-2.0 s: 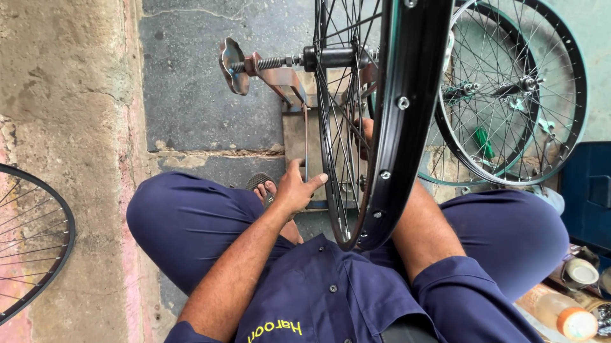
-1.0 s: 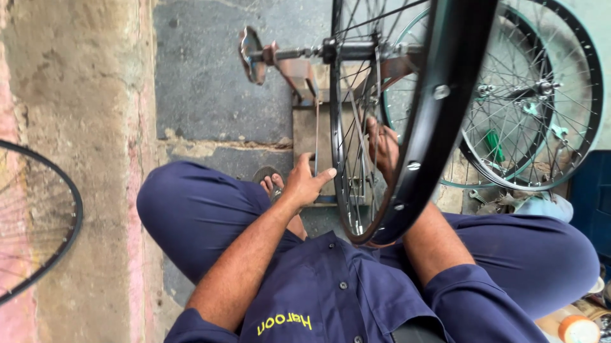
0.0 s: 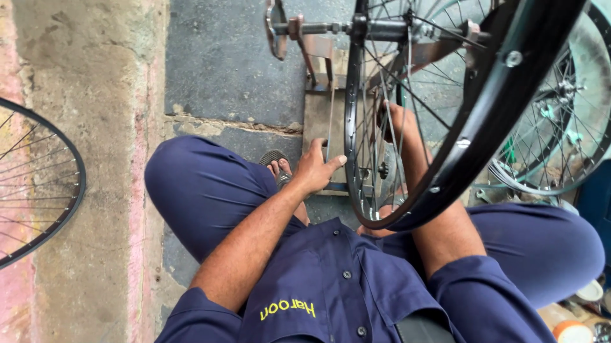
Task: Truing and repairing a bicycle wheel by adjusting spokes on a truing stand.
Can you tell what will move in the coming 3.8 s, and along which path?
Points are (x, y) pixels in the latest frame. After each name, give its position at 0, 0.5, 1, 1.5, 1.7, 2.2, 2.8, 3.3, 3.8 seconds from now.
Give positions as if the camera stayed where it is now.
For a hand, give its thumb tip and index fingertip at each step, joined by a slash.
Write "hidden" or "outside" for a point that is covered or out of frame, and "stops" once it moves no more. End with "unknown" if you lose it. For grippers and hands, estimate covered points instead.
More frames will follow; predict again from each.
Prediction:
black spoked bicycle wheel: (388, 30) (388, 29) (383, 30) (378, 31) (372, 37) (371, 29) (376, 33) (374, 33) (384, 18)
right hand: (383, 104)/(380, 118) (387, 97)/(381, 118) (389, 95)/(383, 123) (387, 99)/(384, 111) (392, 100)/(388, 114) (400, 107)/(394, 125) (415, 172)/(407, 188) (393, 88)/(388, 111) (393, 102)/(389, 117)

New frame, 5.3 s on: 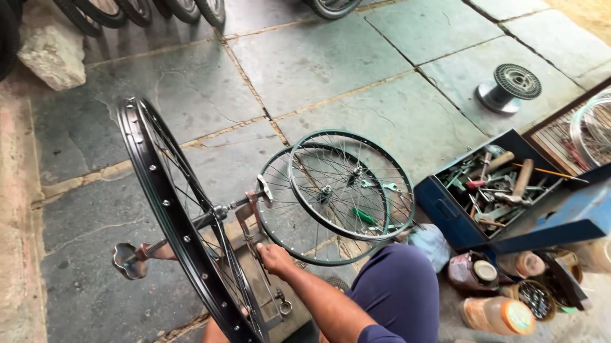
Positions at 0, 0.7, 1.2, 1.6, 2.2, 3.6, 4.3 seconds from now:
black spoked bicycle wheel: (199, 224) (216, 215) (234, 198) (233, 204) (236, 205) (232, 195) (238, 188)
left hand: (244, 304)/(242, 299) (243, 307)/(239, 301) (251, 290)/(231, 288) (221, 273)/(219, 256) (243, 283)/(221, 280) (245, 279)/(241, 279) (273, 282)/(253, 279)
right hand: (258, 244)/(265, 261) (254, 245)/(262, 265) (287, 254)/(290, 253) (287, 277)/(292, 267) (269, 255)/(275, 258) (262, 258)/(264, 242) (273, 287)/(279, 274)

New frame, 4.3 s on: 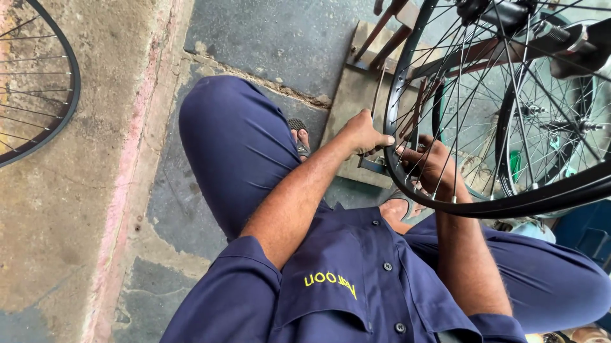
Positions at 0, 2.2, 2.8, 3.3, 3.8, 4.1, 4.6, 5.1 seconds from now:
black spoked bicycle wheel: (498, 14) (535, 37) (535, 37) (535, 37) (535, 37) (604, 11) (520, 10) (498, 17)
left hand: (392, 142)/(370, 122) (277, 113)/(259, 91) unknown
right hand: (399, 149)/(404, 141) (404, 105)/(395, 108) (420, 92)/(408, 95) (392, 98)/(391, 107) (401, 91)/(392, 106) (398, 128)/(391, 133) (384, 156)/(387, 151) (378, 160)/(378, 158)

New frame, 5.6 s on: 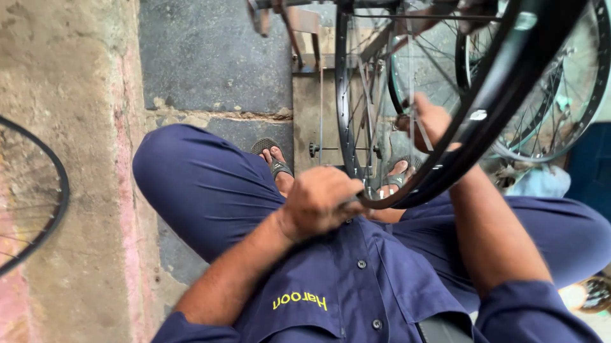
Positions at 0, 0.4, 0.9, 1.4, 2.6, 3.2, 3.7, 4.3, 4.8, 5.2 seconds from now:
black spoked bicycle wheel: (384, 5) outside outside outside outside outside outside outside outside outside
small round metal spoke wrench: hidden (401, 136) (392, 138) (390, 144) (376, 137) (374, 153) (376, 154) (378, 159) (373, 131) (374, 140)
left hand: (363, 202)/(356, 179) (385, 115)/(366, 86) (384, 118)/(371, 93) (385, 121)/(371, 94) (385, 137)/(377, 131) (372, 152)/(383, 146) (378, 151)/(383, 140) (386, 151)/(381, 140) (373, 137)/(385, 125) (379, 152)/(378, 127)
right hand: (401, 123)/(403, 116) (397, 134)/(393, 125) (389, 139)/(385, 123) (389, 142)/(388, 130) (382, 153)/(381, 133) (381, 172)/(383, 168) (383, 172)/(386, 167) (382, 172)/(388, 166) (392, 173)/(398, 169) (392, 175)/(399, 170)

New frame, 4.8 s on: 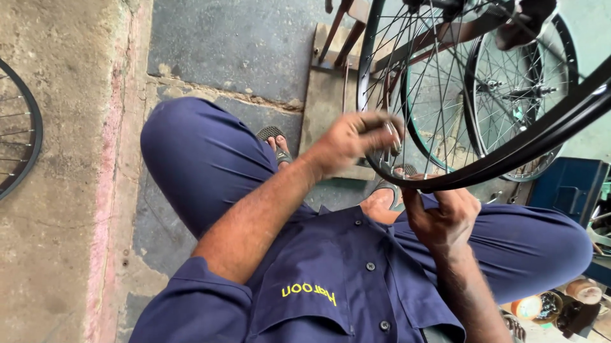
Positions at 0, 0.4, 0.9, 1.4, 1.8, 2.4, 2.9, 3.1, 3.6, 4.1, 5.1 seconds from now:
small round metal spoke wrench: (392, 139) (385, 149) (385, 150) (394, 166) (397, 173) (370, 142) (385, 151) (374, 141) (383, 150) (385, 151) (392, 165)
left hand: (394, 145)/(403, 135) (391, 160)/(389, 137) (400, 156)/(384, 143) (406, 175)/(404, 159) (402, 182)/(400, 161) (381, 145)/(380, 130) (390, 161)/(393, 152) (393, 150)/(375, 140) (396, 155)/(384, 145) (397, 159)/(382, 144) (394, 172)/(405, 163)
right hand: (406, 182)/(414, 178) (406, 183)/(415, 179) (387, 179)/(395, 176) (404, 191)/(413, 186) (406, 195)/(415, 189) (409, 189)/(418, 184) (416, 183)/(419, 176) (396, 185)/(397, 179) (404, 193)/(409, 187) (405, 194)/(412, 192) (430, 190)/(442, 187)

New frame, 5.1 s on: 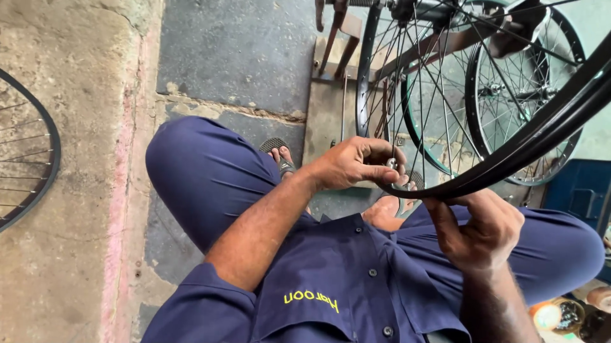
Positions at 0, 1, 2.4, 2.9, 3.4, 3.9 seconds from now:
small round metal spoke wrench: (392, 168) (377, 152) (379, 148) (398, 135) (416, 121) (402, 163)
left hand: (394, 175)/(406, 165) (384, 166)/(385, 141) (381, 156)/(377, 141) (427, 149)/(407, 116) (387, 136)/(381, 94) (391, 125)/(379, 94)
right hand: (430, 192)/(442, 189) (435, 193)/(450, 192) (386, 164)/(383, 146) (386, 144)/(381, 140) (408, 133)/(415, 114) (404, 177)/(396, 151)

